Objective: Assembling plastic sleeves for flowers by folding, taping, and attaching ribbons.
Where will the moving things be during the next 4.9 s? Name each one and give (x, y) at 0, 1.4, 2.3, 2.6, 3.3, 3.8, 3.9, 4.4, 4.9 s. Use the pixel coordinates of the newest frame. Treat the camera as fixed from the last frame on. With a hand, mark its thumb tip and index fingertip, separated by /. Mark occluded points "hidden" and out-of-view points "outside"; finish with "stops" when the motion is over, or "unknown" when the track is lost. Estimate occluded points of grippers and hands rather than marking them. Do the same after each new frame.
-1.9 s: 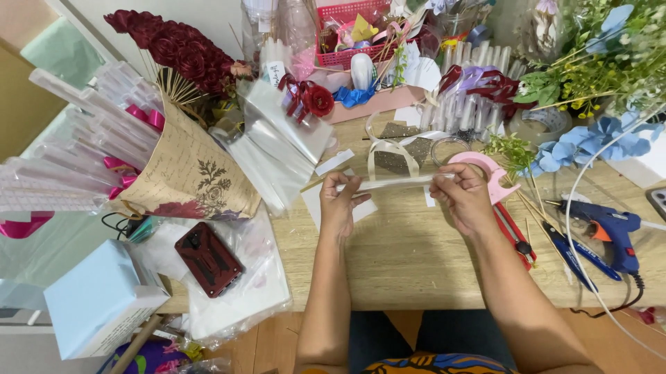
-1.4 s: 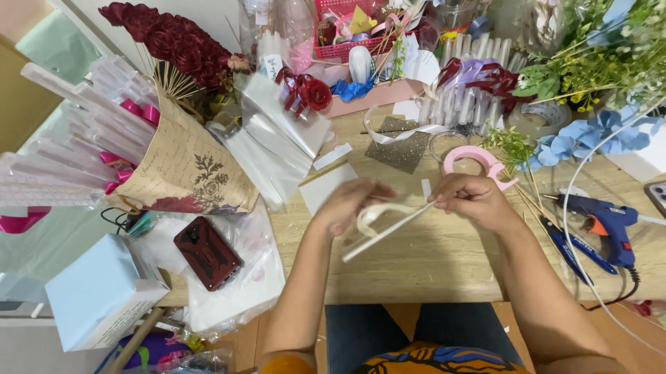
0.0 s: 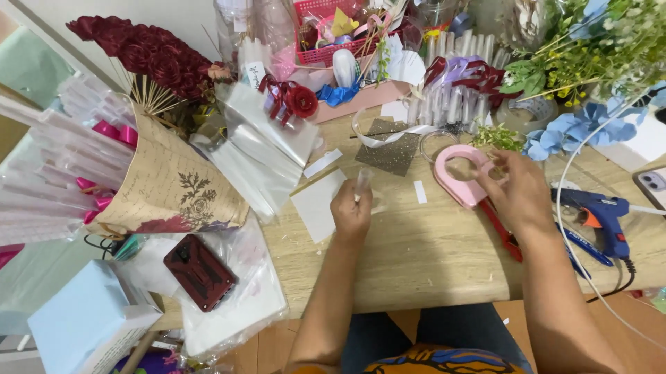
rolled clear plastic sleeve with cream ribbon: (362, 189) (349, 189) (328, 179) (329, 179) (344, 192) stops
pink tape dispenser: (464, 175) (419, 172) (390, 182) (390, 181) (387, 189) stops
left hand: (368, 182)/(372, 184) (355, 178)/(354, 198) (333, 169)/(343, 174) (329, 162)/(346, 163) (341, 168)/(358, 170) (342, 169)/(361, 167) (341, 168)/(361, 168) (343, 169)/(361, 168) (347, 171)/(363, 171)
right hand: (476, 172)/(494, 153) (439, 190)/(484, 135) (403, 200)/(423, 153) (433, 178)/(431, 158) (408, 180)/(409, 181) (406, 185)/(409, 184) (405, 185)/(407, 186) (408, 184)/(408, 184) (411, 183)/(411, 188)

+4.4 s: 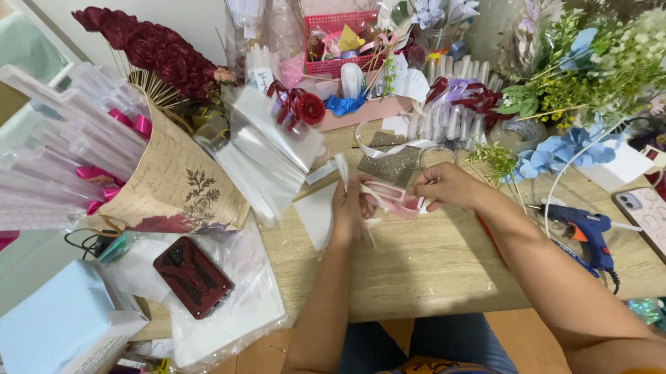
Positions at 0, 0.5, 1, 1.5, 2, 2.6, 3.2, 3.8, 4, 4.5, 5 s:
rolled clear plastic sleeve with cream ribbon: (353, 195) (355, 198) (354, 197) (355, 197) (356, 195) (353, 194) (356, 195) (346, 195) (354, 196) (384, 226) (402, 241)
pink tape dispenser: (393, 198) (395, 198) (397, 197) (400, 195) (402, 191) (399, 198) (405, 198) (411, 212) stops
left hand: (350, 175)/(367, 176) (354, 178)/(369, 179) (351, 177)/(367, 178) (354, 175)/(368, 177) (356, 174)/(372, 176) (352, 176)/(368, 178) (355, 176)/(371, 179) (348, 178)/(360, 182) (354, 180)/(365, 187) (397, 220)/(407, 224) (412, 245)/(410, 249)
right hand: (413, 193)/(412, 193) (417, 191)/(416, 196) (430, 189)/(428, 195) (432, 192)/(435, 197) (425, 196)/(430, 194) (430, 201)/(435, 198) (429, 220)/(444, 187) (437, 212)/(463, 179) (456, 204)/(488, 171) (395, 227)/(426, 176) (415, 231)/(441, 190)

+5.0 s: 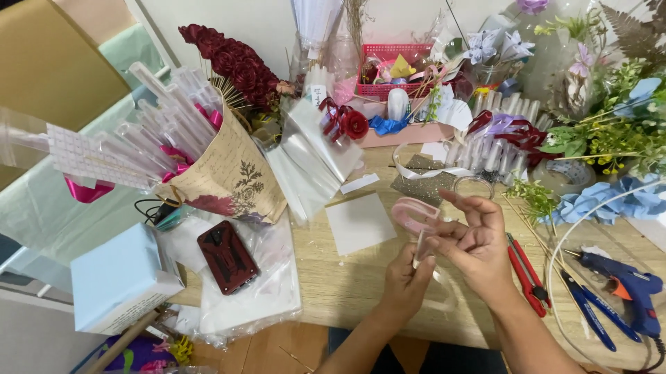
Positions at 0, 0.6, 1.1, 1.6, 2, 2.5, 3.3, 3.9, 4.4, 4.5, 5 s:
rolled clear plastic sleeve with cream ribbon: (419, 252) (393, 243) (394, 242) (411, 256) (422, 283) (370, 227) (382, 208) (377, 216) (382, 224) (384, 227) (381, 236)
left hand: (430, 260)/(428, 264) (400, 235)/(407, 244) (405, 240)/(410, 249) (419, 253)/(423, 263) (421, 261)/(430, 276) (343, 210)/(354, 210) (393, 217)/(378, 200) (396, 215)/(396, 215) (415, 233)/(411, 227) (418, 244)/(411, 233) (411, 244)/(408, 242)
right hand: (433, 244)/(462, 208) (422, 231)/(418, 231) (411, 226)/(409, 226) (423, 234)/(416, 223) (433, 243)/(425, 235) (411, 264)/(410, 244) (431, 229)/(426, 224) (433, 227)/(431, 224) (437, 242)/(444, 229) (437, 243)/(444, 231) (442, 257)/(446, 242)

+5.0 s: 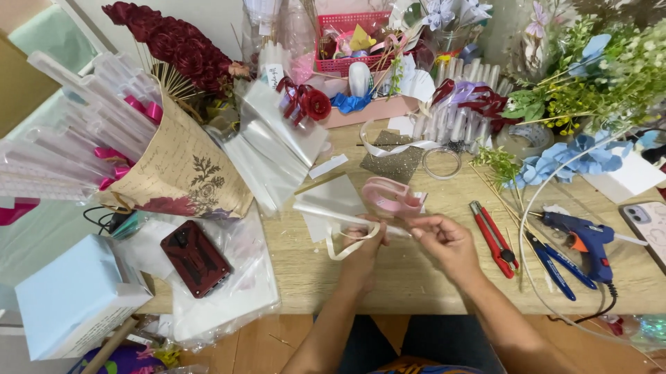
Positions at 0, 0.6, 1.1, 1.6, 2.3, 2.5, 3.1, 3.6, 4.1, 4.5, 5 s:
rolled clear plastic sleeve with cream ribbon: (352, 219) (344, 172) (338, 183) (340, 186) (340, 184) (340, 184) (341, 183) (339, 182) (326, 180) (333, 201) (334, 214)
left hand: (382, 224)/(379, 222) (375, 193)/(375, 176) (376, 202)/(375, 193) (377, 202)/(374, 195) (378, 203)/(375, 195) (379, 202)/(375, 195) (378, 201)/(375, 193) (377, 200)/(374, 193) (365, 197)/(362, 174) (365, 201)/(358, 203) (369, 209)/(363, 207)
right hand: (414, 233)/(416, 219) (415, 191)/(418, 194) (417, 189)/(418, 190) (419, 183)/(421, 186) (435, 189)/(434, 193) (430, 191)/(430, 192) (431, 194)/(431, 192) (431, 194)/(431, 193) (456, 203)/(468, 180) (389, 233)/(423, 178) (395, 219)/(423, 175)

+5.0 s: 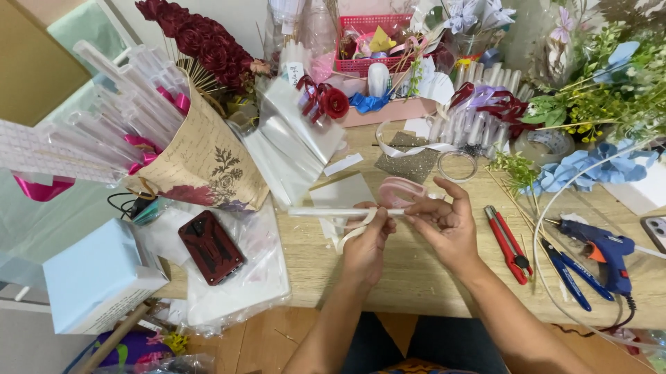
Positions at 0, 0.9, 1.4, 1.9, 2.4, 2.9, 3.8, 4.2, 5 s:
rolled clear plastic sleeve with cream ribbon: (349, 212) (353, 218) (361, 222) (355, 223) (374, 224) (405, 207) (401, 224) (511, 140) (484, 106)
left hand: (384, 209)/(378, 207) (383, 214)/(377, 216) (391, 220)/(387, 221) (396, 226)/(396, 226) (422, 229)/(412, 230) (429, 270)/(401, 195) (384, 207)/(383, 197) (352, 175)/(345, 159) (327, 174)/(328, 167)
right hand: (410, 220)/(440, 177) (426, 214)/(393, 220) (426, 225)/(402, 219) (410, 246)/(408, 232) (424, 247)/(416, 230) (450, 244)/(447, 225) (445, 264)/(445, 244) (529, 188)/(544, 174) (479, 136)/(488, 119)

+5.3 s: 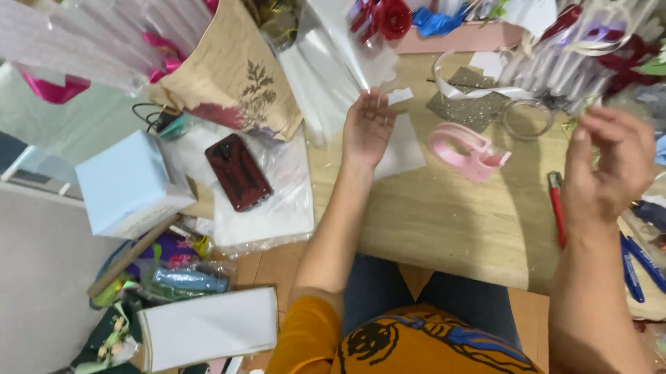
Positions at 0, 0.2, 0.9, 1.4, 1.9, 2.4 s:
left hand: (366, 96)/(366, 93) (373, 87)/(375, 82) (347, 139)/(354, 124) (319, 141)/(318, 141) (309, 133)/(317, 139) (298, 117)/(306, 129)
right hand: (589, 125)/(585, 122) (429, 212)/(439, 187) (547, 184)/(544, 171) (513, 193)/(506, 184) (512, 191)/(516, 177) (481, 186)/(489, 163)

